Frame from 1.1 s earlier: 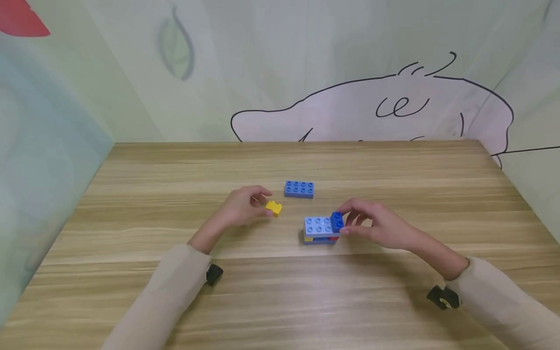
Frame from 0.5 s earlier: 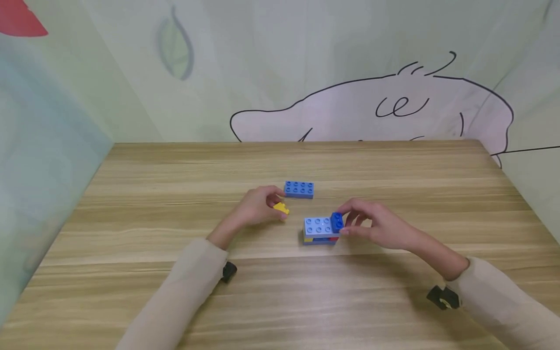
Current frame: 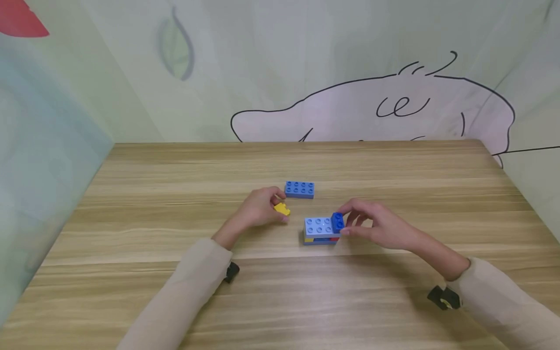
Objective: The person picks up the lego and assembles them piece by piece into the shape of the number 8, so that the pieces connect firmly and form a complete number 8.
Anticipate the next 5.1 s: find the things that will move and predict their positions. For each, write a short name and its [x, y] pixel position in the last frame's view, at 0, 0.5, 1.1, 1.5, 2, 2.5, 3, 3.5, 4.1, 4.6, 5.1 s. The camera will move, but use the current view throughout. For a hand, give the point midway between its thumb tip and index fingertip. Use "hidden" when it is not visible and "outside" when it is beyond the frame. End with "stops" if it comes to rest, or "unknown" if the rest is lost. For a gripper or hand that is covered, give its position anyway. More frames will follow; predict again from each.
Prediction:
small yellow lego brick: [282, 209] [281, 207] [308, 213] [311, 218] stops
left hand: [277, 209] [274, 208] [296, 214] [300, 219] stops

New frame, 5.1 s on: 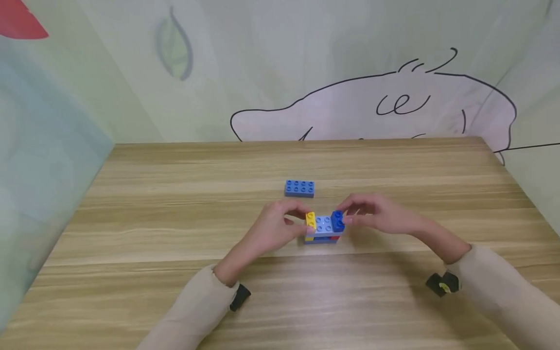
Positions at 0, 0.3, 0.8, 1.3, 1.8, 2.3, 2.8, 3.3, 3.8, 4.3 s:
blue eight-stud lego brick: [299, 188] [299, 188] [299, 188] [299, 188] [316, 190] [333, 192] [327, 212] stops
right hand: [329, 215] [327, 197] [308, 189] [298, 188] [316, 191] [334, 194] [330, 214] stops

